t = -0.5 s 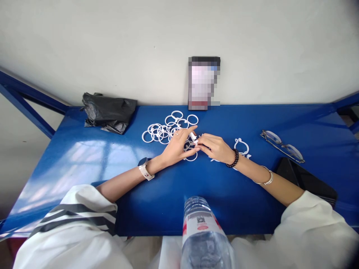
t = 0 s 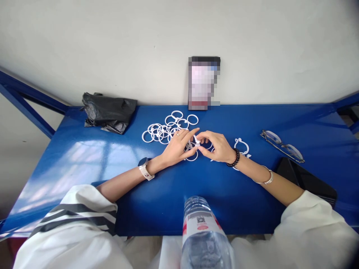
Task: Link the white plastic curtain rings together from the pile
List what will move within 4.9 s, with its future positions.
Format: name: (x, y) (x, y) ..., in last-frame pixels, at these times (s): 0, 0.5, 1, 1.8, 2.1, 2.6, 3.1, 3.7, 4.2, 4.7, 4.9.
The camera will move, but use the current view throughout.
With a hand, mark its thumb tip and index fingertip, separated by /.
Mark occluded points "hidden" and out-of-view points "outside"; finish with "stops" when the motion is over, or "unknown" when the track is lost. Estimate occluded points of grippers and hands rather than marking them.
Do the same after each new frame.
white plastic curtain ring: (206, 143) (206, 143) (206, 143) (206, 143) (206, 143) (206, 143) (206, 143) (202, 140) (198, 138) (196, 139) (194, 139)
left hand: (198, 146)/(200, 130) (200, 148)/(201, 133) (202, 153)/(200, 137) (201, 154)/(200, 139) (199, 146)/(197, 135) (194, 141)/(194, 129) (192, 140)/(193, 130) (195, 141)/(195, 135) (196, 142)/(194, 143) stops
right hand: (198, 146)/(197, 141) (201, 139)/(200, 139) (202, 139)/(202, 141) (202, 138)/(206, 144) (206, 132)/(203, 132) (206, 131)/(203, 126) (207, 132)/(202, 131) (201, 135)/(200, 133) (201, 138)/(200, 136) stops

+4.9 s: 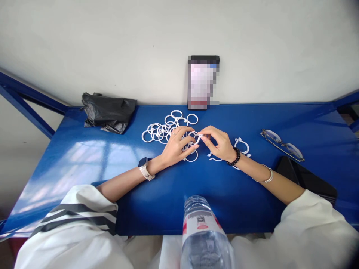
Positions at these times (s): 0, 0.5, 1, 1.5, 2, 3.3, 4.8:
left hand: (197, 144)/(195, 143) (198, 146)/(195, 136) (198, 146)/(198, 136) (200, 149)/(199, 139) (200, 150)/(199, 140) (200, 151)/(199, 141) (193, 140)/(195, 133)
right hand: (202, 138)/(198, 137) (201, 138)/(197, 138) (201, 138)/(199, 138) (201, 139)/(201, 142) (201, 139)/(202, 143) (201, 140)/(203, 144) (206, 136)/(200, 138)

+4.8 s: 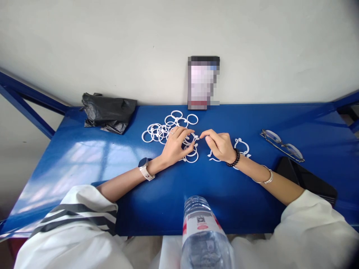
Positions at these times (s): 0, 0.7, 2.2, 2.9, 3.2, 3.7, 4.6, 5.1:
white plastic curtain ring: (215, 154) (207, 147) (198, 142) stops
left hand: (193, 141)/(195, 133) (190, 139)/(195, 134) (199, 147)/(197, 136) (194, 143)/(196, 142) (193, 141)/(195, 141) (197, 145)/(197, 141) stops
right hand: (206, 136)/(200, 138) (203, 138)/(199, 139) (199, 142)/(193, 141) (202, 144)/(195, 144) (203, 145)/(194, 144) (201, 142)/(195, 142) stops

